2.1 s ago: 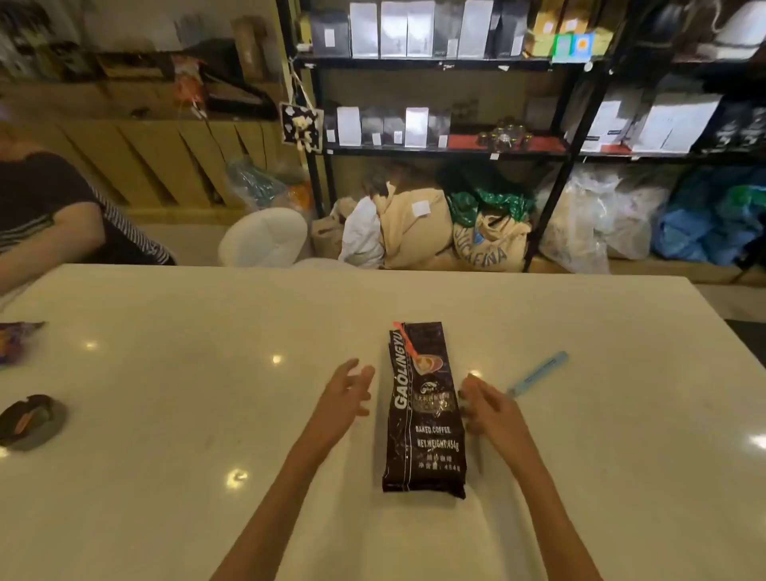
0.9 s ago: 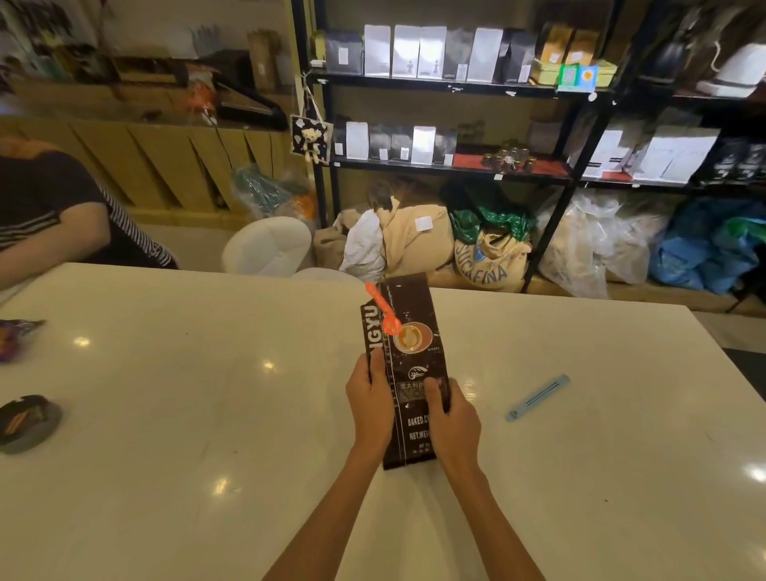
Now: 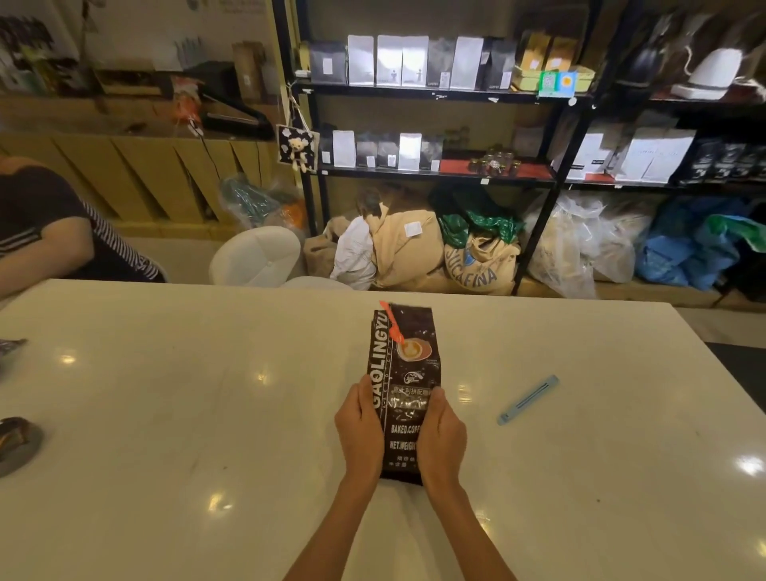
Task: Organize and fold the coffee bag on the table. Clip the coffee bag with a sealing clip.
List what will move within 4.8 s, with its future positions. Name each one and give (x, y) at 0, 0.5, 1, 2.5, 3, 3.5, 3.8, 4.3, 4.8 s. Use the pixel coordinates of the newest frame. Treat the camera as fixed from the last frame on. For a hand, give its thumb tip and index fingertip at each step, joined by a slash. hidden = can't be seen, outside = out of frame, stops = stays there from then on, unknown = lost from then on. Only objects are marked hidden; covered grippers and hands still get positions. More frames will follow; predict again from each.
dark brown coffee bag: (405, 395) (420, 404) (414, 356) (419, 411) (431, 393) (407, 399) (421, 423) (389, 434) (408, 426)
light blue sealing clip: (528, 399) (528, 399) (528, 399) (528, 399) (528, 399) (528, 399) (528, 399) (518, 408) (433, 387)
left hand: (365, 382)/(384, 395) (398, 396)/(406, 360) (404, 367)/(406, 326) (390, 344)/(388, 344) (412, 351)/(415, 350) (357, 331)/(367, 333) (391, 360)/(395, 361) (366, 377)/(366, 365) (393, 379)/(406, 388)
right hand: (439, 393)/(417, 406) (434, 389)/(454, 345) (435, 363)/(431, 329) (446, 339)/(436, 324) (472, 289)/(475, 288) (406, 349)/(415, 350) (452, 366)/(439, 387) (545, 411)/(514, 386) (432, 392)/(421, 376)

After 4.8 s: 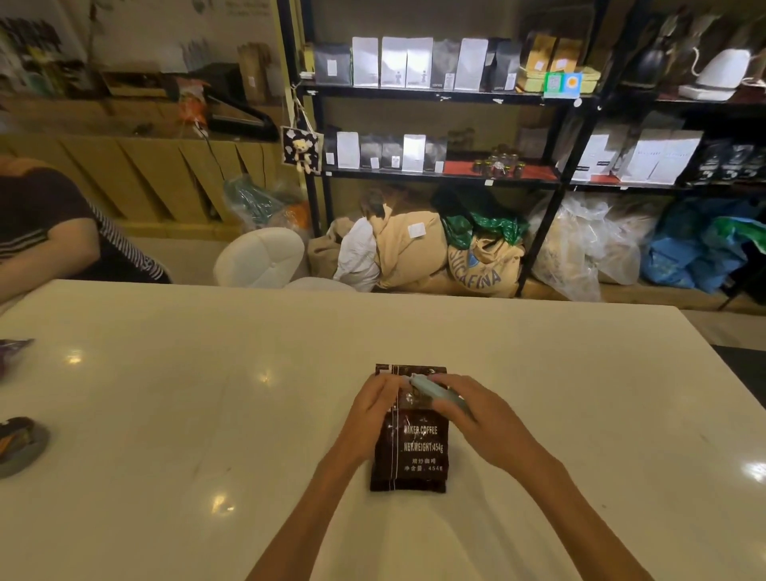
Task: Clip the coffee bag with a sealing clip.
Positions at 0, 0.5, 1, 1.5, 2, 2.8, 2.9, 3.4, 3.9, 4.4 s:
dark brown coffee bag: (412, 429) (405, 428) (395, 424) (399, 424) (407, 428) (417, 430) (416, 427) (407, 429) stops
light blue sealing clip: (438, 391) (434, 399) (437, 389) (533, 385) (439, 373) (417, 379) (415, 375) (407, 373) stops
left hand: (397, 381)/(410, 391) (391, 375)/(395, 399) (377, 368)/(389, 393) (387, 393)/(375, 359) (396, 395)/(378, 372) (411, 393)/(394, 368) (408, 390)/(391, 365) (401, 390)/(386, 371) (402, 389)/(389, 369) (386, 369)/(391, 367)
right hand: (436, 395)/(426, 379) (439, 407)/(434, 385) (485, 405)/(471, 401) (549, 424)/(549, 423) (478, 398)/(472, 387) (446, 387)/(448, 365) (442, 383)/(444, 361) (409, 383)/(419, 374) stops

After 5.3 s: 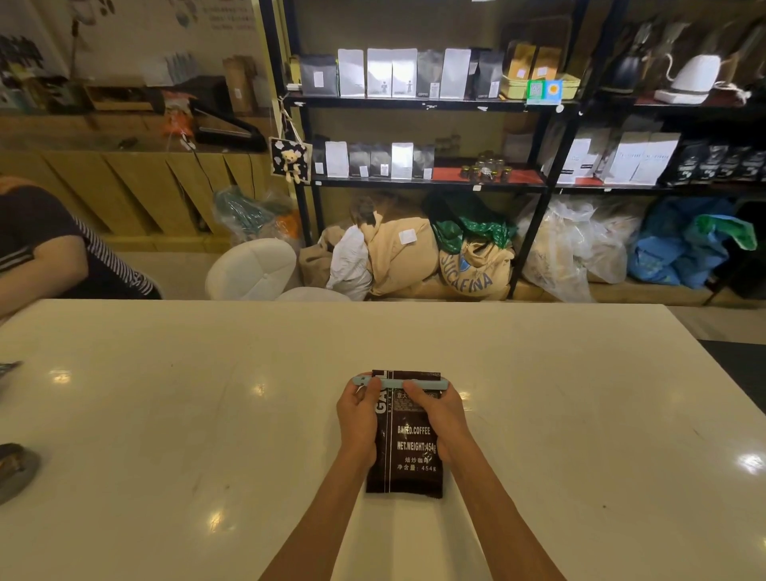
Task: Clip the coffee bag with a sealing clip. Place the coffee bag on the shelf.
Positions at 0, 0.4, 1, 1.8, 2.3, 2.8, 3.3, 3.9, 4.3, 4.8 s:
dark brown coffee bag: (406, 434) (406, 433) (418, 403) (537, 457) outside hidden outside outside outside (595, 174)
light blue sealing clip: (400, 382) (401, 382) (409, 349) (543, 393) outside hidden outside outside (737, 190) (576, 162)
left hand: (377, 381)/(380, 379) (376, 377)/(379, 378) (393, 370)/(383, 363) (502, 415)/(515, 436) outside unknown
right hand: (402, 386)/(415, 383) (403, 384)/(415, 381) (443, 352)/(426, 374) (589, 446)/(548, 456) unknown

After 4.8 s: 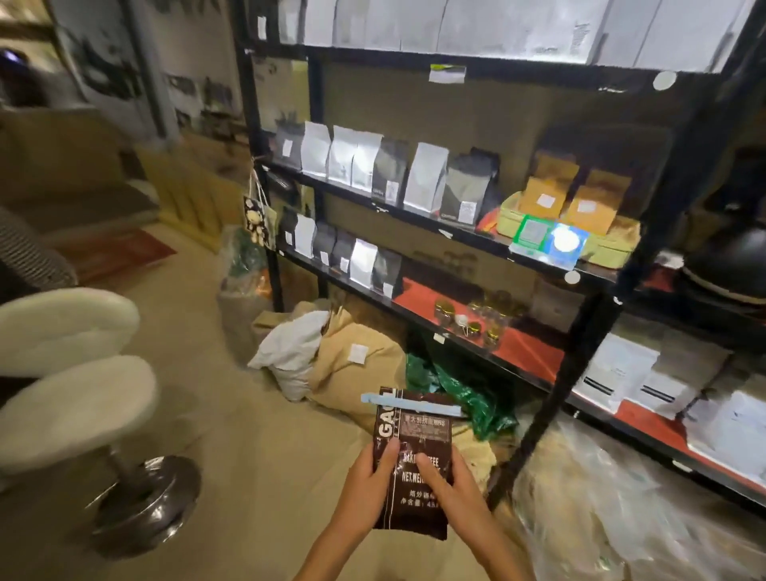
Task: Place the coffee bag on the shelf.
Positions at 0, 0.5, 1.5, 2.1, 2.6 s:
dark brown coffee bag: (413, 462) (380, 274) (406, 280) stops
light blue sealing clip: (412, 405) (383, 255) (415, 276) (411, 275) (405, 269)
left hand: (399, 444)/(405, 439) (369, 273)/(370, 266) (394, 265)/(396, 263) stops
right hand: (413, 458)/(421, 436) (390, 256)/(392, 249) (416, 282)/(417, 275) (414, 278)/(415, 274) (404, 270)/(415, 254)

